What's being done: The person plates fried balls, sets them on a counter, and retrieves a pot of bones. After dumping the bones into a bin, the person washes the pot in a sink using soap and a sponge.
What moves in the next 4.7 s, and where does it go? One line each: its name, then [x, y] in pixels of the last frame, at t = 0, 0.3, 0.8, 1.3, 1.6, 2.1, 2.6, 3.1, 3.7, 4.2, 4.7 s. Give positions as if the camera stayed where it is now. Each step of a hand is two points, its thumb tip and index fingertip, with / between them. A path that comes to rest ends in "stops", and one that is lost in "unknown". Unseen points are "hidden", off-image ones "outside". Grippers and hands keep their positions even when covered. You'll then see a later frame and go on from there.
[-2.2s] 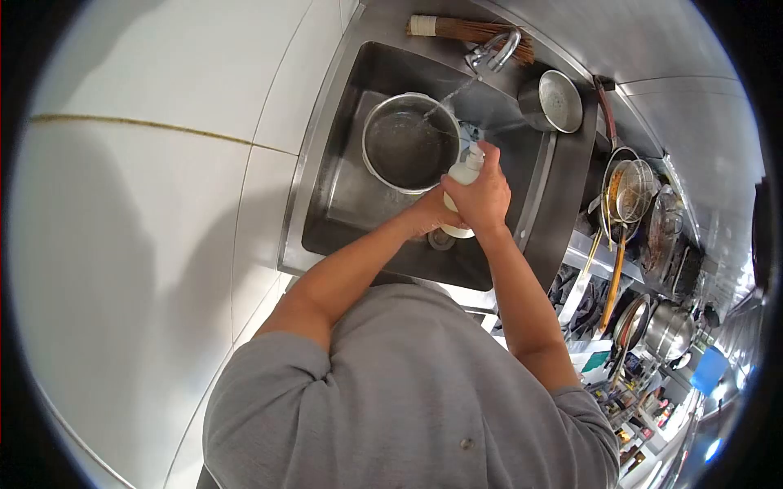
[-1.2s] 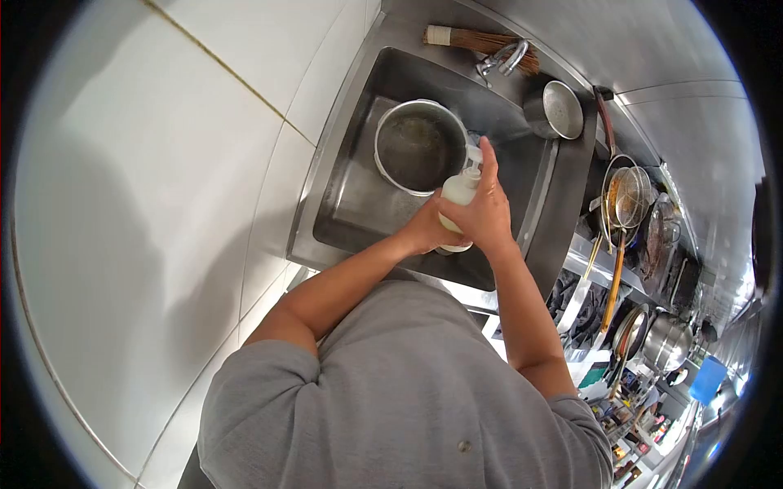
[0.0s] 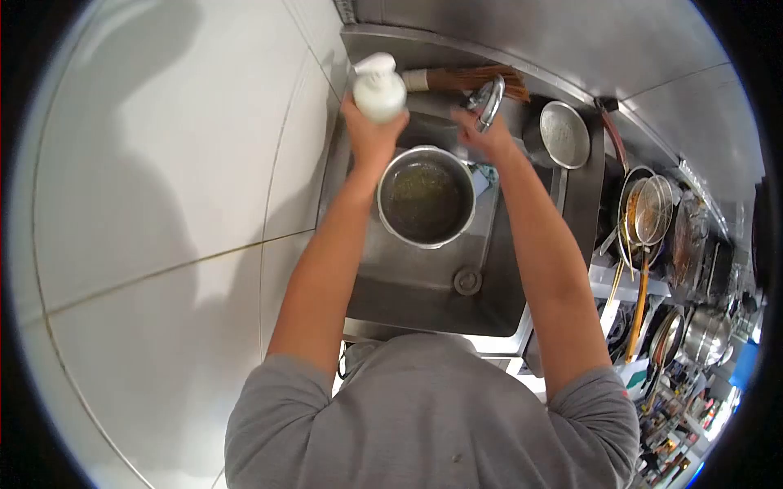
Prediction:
white pump soap bottle: [379, 93] [365, 70] stops
large metal pot: [426, 197] [426, 197] [433, 216] [424, 217] [420, 204] [426, 199] [432, 204] stops
chrome swivel faucet: [492, 100] [492, 101] [492, 101] [492, 101] [492, 101] [492, 101] [492, 101] [492, 101] [492, 101] [492, 101] [503, 113]
left hand: [406, 113]/[361, 91] [392, 99]/[351, 86] [394, 199]/[392, 193] [389, 207]/[382, 205] [379, 214]/[376, 217] [402, 191]/[394, 196] [440, 146]/[456, 150] [438, 153]/[441, 159] [440, 242]/[445, 221] [415, 242]/[408, 232] [520, 184]/[493, 144]
right hand: [453, 119]/[458, 123] [465, 150]/[464, 162] [464, 256]/[471, 256] [470, 228]/[476, 222] [474, 207]/[478, 196] [466, 185]/[467, 177] [438, 151]/[433, 145] [443, 177]/[435, 171] [427, 227]/[441, 214] [491, 308]/[498, 287] [640, 342]/[634, 337]

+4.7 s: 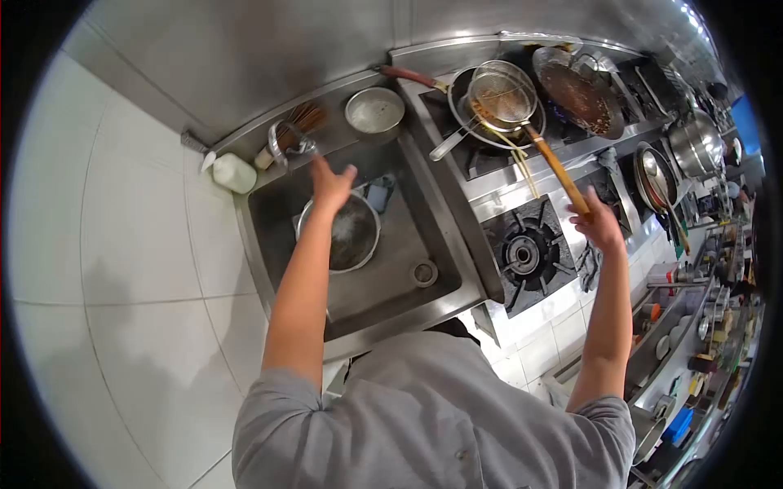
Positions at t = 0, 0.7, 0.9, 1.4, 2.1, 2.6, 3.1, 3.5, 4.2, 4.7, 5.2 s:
large metal pot: [344, 232] [344, 232] [344, 232] [344, 232] [344, 232] [337, 234] [331, 244] [332, 246] [342, 244] stops
wire skimmer with wooden handle: [503, 95] [622, 94] [604, 89] [590, 97] [531, 92] hidden hidden hidden hidden hidden hidden
left hand: [346, 169]/[314, 160] [367, 238]/[346, 219] [345, 262]/[329, 253] [325, 273]/[313, 264] [302, 266]/[297, 265] [308, 253]/[304, 251] [311, 249]/[310, 261] [311, 253]/[309, 263] [321, 244]/[317, 256] stops
right hand: [584, 195]/[577, 198] [639, 171]/[639, 175] [625, 160]/[624, 166] [629, 158]/[625, 162] [467, 222]/[464, 223] [313, 207]/[317, 203] [335, 280]/[340, 280] [351, 285]/[351, 284] [372, 277]/[378, 274] [364, 271]/[365, 260] [345, 287]/[349, 286]

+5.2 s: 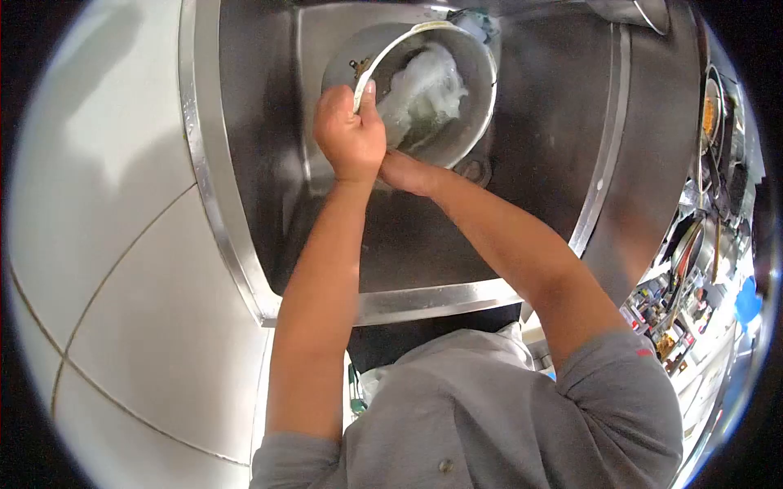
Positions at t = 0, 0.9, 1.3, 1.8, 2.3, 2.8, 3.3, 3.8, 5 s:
large metal pot: [414, 100] [426, 96] [416, 121] [419, 115] [408, 103] [420, 102] [412, 106] [414, 95] [419, 113]
left hand: [373, 88]/[356, 111] [371, 81]/[357, 105] [349, 105]/[328, 103] [386, 64]/[380, 57] [374, 84]/[365, 80] [399, 85]/[389, 88] [365, 88]/[356, 93] [357, 82]/[349, 83] [376, 64]/[363, 68]
right hand: [372, 164]/[371, 156] [418, 136]/[418, 126] [450, 126]/[448, 113] [398, 152]/[399, 140] [399, 175]/[395, 165] [377, 158]/[375, 140] [377, 192]/[364, 166] [390, 132]/[393, 122] [435, 135]/[437, 125]

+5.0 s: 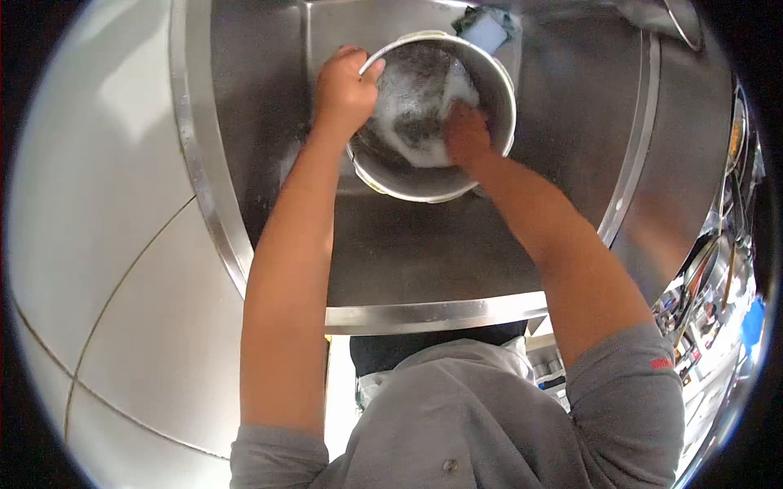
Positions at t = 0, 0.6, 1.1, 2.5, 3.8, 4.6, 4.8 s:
large metal pot: [431, 116] [439, 110] [438, 108] [436, 116] [433, 109] [402, 121] [409, 118]
green and blue scouring sponge: [486, 29] [486, 29] [486, 29] [486, 29] [486, 29] [491, 52] [501, 108]
dark scrubbing pad: hidden hidden hidden hidden hidden [475, 61] [494, 105]
left hand: [383, 64]/[370, 69] [392, 83]/[374, 93] [382, 85]/[366, 98] [381, 64]/[362, 68] [360, 84]/[352, 93] [331, 102]/[320, 116] [336, 101]/[322, 111]
right hand: [449, 137]/[452, 126] [402, 172]/[400, 158] [418, 142]/[421, 128] [467, 130]/[472, 119] [388, 126]/[384, 117] [470, 75]/[479, 56] [491, 98]/[500, 86]

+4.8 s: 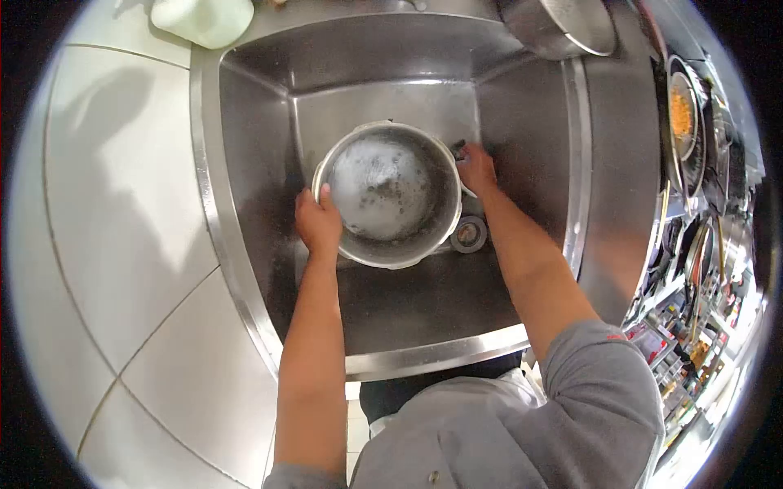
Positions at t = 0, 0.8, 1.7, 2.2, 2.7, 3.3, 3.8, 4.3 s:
green and blue scouring sponge: [466, 169] [490, 272] [431, 251] [417, 216] [392, 225] [358, 237] [363, 251] hidden
left hand: [324, 186]/[314, 195] [471, 234]/[470, 214] [385, 216]/[368, 204] [330, 187]/[328, 197] [334, 182]/[331, 192] [330, 186]/[320, 195] [337, 168]/[324, 178] [335, 170]/[323, 183]
right hand: [456, 162]/[463, 149] [537, 268]/[501, 242] [441, 245]/[428, 219] [408, 235]/[408, 224] [375, 247]/[378, 233] [367, 248]/[365, 237] [373, 254]/[369, 239] [408, 243]/[407, 236]

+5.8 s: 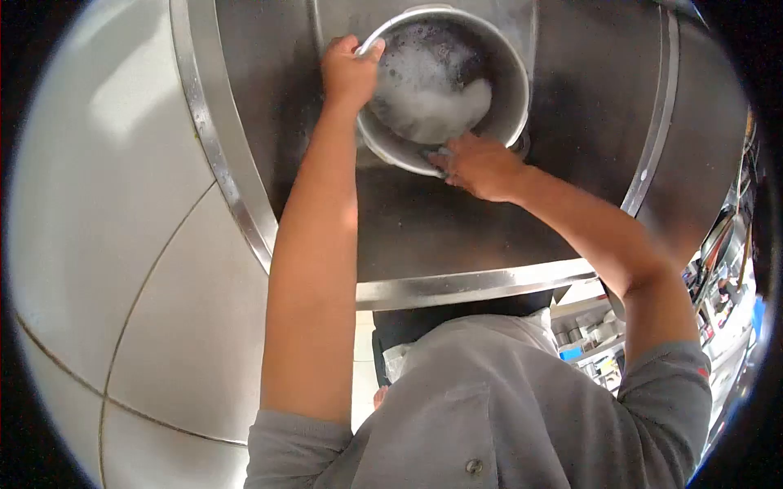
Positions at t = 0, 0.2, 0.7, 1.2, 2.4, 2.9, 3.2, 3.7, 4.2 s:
large metal pot: [442, 90] [442, 89] [443, 104] [454, 115] [452, 121] [458, 123] [462, 113] [463, 98] [422, 40]
green and blue scouring sponge: [442, 159] [374, 114] [369, 117] [393, 140] [413, 163] [436, 188] [399, 118] hidden hidden
left hand: [381, 45]/[363, 56] [374, 47]/[356, 55] [398, 43]/[388, 27] [419, 57]/[407, 58] [424, 61]/[416, 58] [415, 73]/[405, 64] [419, 59]/[404, 59] [488, 91]/[476, 101] [488, 52]/[488, 52]
right hand: [435, 185]/[420, 156] [365, 147]/[369, 115] [370, 148]/[369, 128] [403, 160]/[402, 155] [417, 165]/[418, 153] [428, 192]/[422, 170] [380, 136]/[386, 112] [440, 115]/[422, 96] [427, 57]/[406, 32]

